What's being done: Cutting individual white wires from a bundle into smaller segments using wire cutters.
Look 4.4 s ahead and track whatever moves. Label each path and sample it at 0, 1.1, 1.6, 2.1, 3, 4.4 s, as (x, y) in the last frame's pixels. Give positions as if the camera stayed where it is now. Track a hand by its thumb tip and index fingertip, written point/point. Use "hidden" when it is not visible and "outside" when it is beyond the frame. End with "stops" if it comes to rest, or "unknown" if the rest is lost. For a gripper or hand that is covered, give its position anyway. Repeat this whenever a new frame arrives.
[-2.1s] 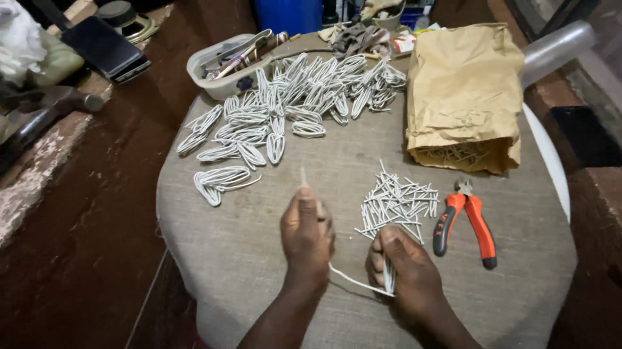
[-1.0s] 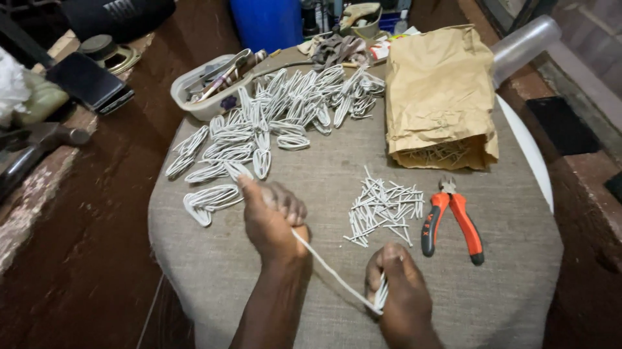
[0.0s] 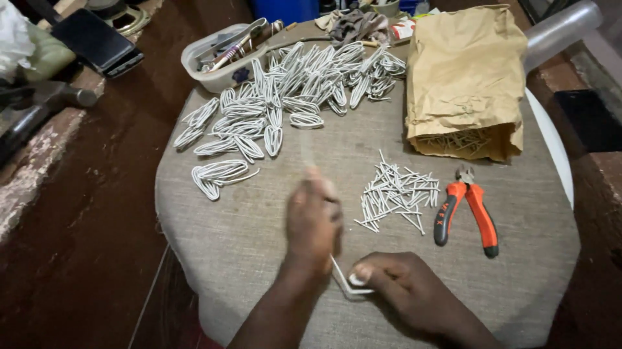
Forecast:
folded white wire bundle: (356, 283) (351, 264) (359, 272) (387, 263) (390, 260) (365, 265)
left hand: (309, 173)/(335, 197) (274, 143)/(302, 171) (242, 139)/(276, 175) (254, 126)/(291, 146) (235, 115)/(270, 150) (347, 161)/(353, 199)
right hand: (357, 270)/(364, 292) (351, 257)/(365, 283) (344, 278)/(363, 300) (364, 265)/(389, 277) (370, 262)/(391, 280) (369, 223)/(360, 256)

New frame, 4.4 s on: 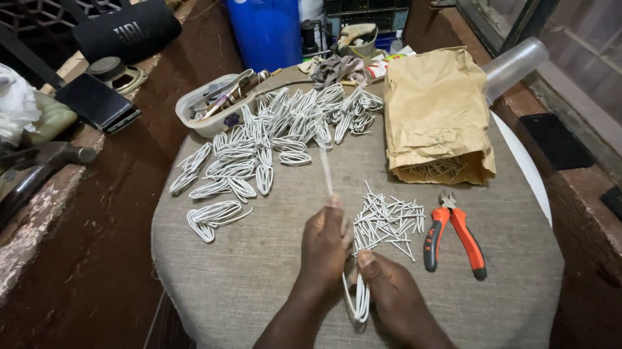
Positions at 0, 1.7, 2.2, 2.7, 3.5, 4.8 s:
folded white wire bundle: (361, 296) (338, 279) (330, 298) (297, 287) (244, 256) (256, 254)
orange-handled wire cutters: (451, 228) (451, 228) (451, 228) (451, 228) (459, 221) (484, 237)
left hand: (335, 196)/(344, 232) (285, 184)/(302, 198) (266, 158)/(295, 166) (291, 146)/(312, 142) (373, 235)/(366, 248) (386, 226)/(374, 237)
right hand: (361, 253)/(355, 287) (351, 284)/(341, 308) unknown

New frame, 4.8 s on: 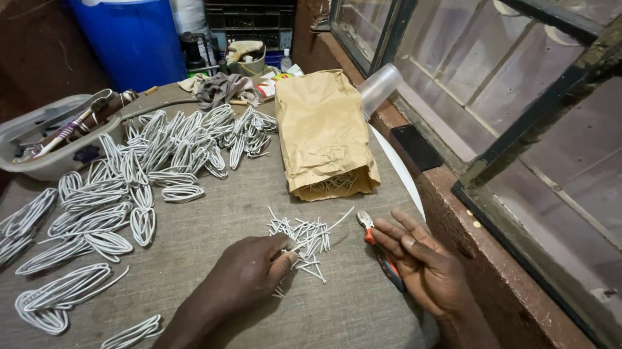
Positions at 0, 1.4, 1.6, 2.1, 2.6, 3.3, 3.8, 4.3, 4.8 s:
folded white wire bundle: (133, 334) (132, 336) (127, 339) outside (84, 346) outside (71, 340) (70, 348) outside
orange-handled wire cutters: (379, 247) (386, 244) (388, 244) (380, 254) (343, 273) (364, 244) (335, 260) stops
left hand: (292, 256)/(282, 270) (293, 258)/(302, 238) (282, 254)/(300, 236) (291, 252)/(303, 225) (297, 242)/(299, 234) (286, 235)/(281, 241) (303, 248)/(291, 258) (306, 252)/(300, 258) (310, 255)/(303, 263)
right hand: (406, 240)/(392, 213) (372, 273)/(395, 236) (386, 269)/(398, 241) (385, 264)/(388, 248) (363, 284)/(357, 263) (370, 282)/(351, 265) (337, 296)/(321, 273) (321, 275)/(332, 247) (316, 276)/(313, 262)

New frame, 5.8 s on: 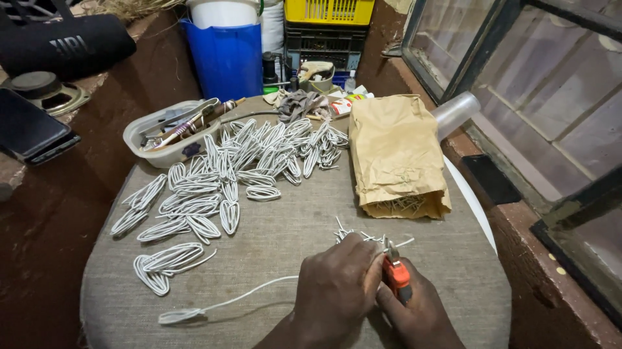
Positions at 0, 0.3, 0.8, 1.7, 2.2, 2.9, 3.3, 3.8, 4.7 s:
folded white wire bundle: (182, 316) (188, 299) (192, 301) (203, 313) (205, 326) (218, 307) (218, 283) (222, 283) (217, 287)
orange-handled wire cutters: (396, 272) (396, 276) (405, 272) (392, 277) (384, 270) (388, 277) (399, 279) (392, 280) (382, 276)
left hand: (382, 254)/(376, 258) (382, 260)/(379, 268) (354, 267)/(365, 257) (362, 248)/(349, 251) (366, 253)/(354, 257) (376, 256)/(367, 263) (361, 250)/(367, 236) (338, 247)/(339, 246) (347, 241)/(340, 247)
right hand: (377, 284)/(378, 275) (376, 279)/(379, 286) (384, 284)/(391, 300) (391, 299)/(378, 259) (369, 281)/(368, 263) (368, 280)/(362, 292) (383, 289)/(378, 286) (383, 291)/(380, 279) (382, 296)/(397, 307)

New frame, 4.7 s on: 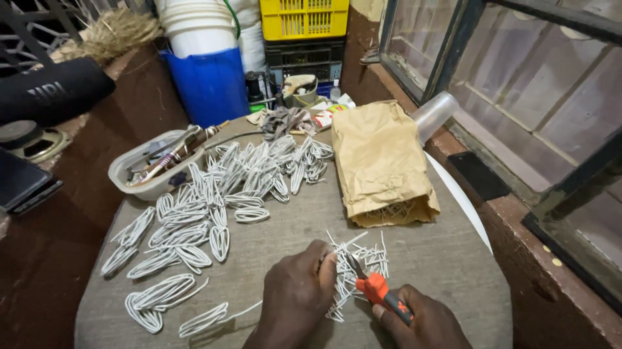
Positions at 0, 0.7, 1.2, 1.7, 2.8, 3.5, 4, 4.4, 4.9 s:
folded white wire bundle: (204, 320) (197, 319) (208, 315) (238, 300) (250, 316) (252, 329) (251, 324) (251, 309) (337, 252)
orange-handled wire cutters: (374, 288) (361, 281) (366, 280) (388, 275) (379, 282) (370, 281) (376, 280) (376, 280) (383, 287)
left hand: (333, 258)/(328, 264) (338, 265)/(332, 271) (343, 264)/(337, 275) (339, 272)/(357, 260) (333, 260)/(336, 263) (341, 271)/(334, 288) (344, 272)/(338, 279) (341, 272)/(347, 260) (326, 264)/(328, 276)
right hand: (376, 309)/(393, 318) (355, 303)/(365, 267) (351, 293)/(349, 280) (375, 294)/(368, 284) (369, 303)/(374, 267) (358, 299)/(367, 263) (359, 296)/(369, 275) (357, 290)/(354, 279) (374, 307)/(377, 314)

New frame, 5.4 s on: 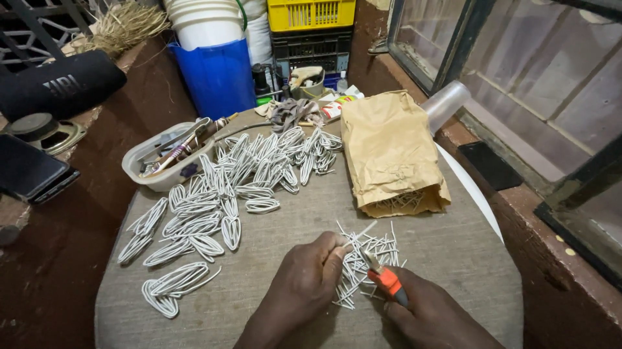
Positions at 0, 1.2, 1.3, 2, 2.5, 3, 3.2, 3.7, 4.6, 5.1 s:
folded white wire bundle: (353, 239) (356, 251) (356, 251) (348, 244) (352, 249) (350, 254) (352, 255) (356, 253) (332, 268) (329, 263)
orange-handled wire cutters: (386, 279) (392, 259) (392, 260) (386, 280) (379, 274) (377, 272) (377, 274) (379, 270) (392, 289) (385, 292)
left hand: (346, 250)/(343, 263) (357, 261)/(346, 287) (355, 260)/(347, 281) (338, 256)/(349, 267) (345, 260)/(351, 271) (350, 261)/(345, 276) (350, 265)/(343, 277) (358, 261)/(350, 274) (332, 258)/(352, 244) (335, 250)/(340, 249)
right hand: (380, 299)/(373, 289) (374, 268)/(373, 268) (372, 267)/(371, 273) (379, 301)/(374, 289) (372, 293)/(359, 259) (360, 285)/(359, 278) (361, 286)/(358, 280) (365, 275)/(369, 275) (390, 323)/(357, 293) (377, 314)/(390, 320)

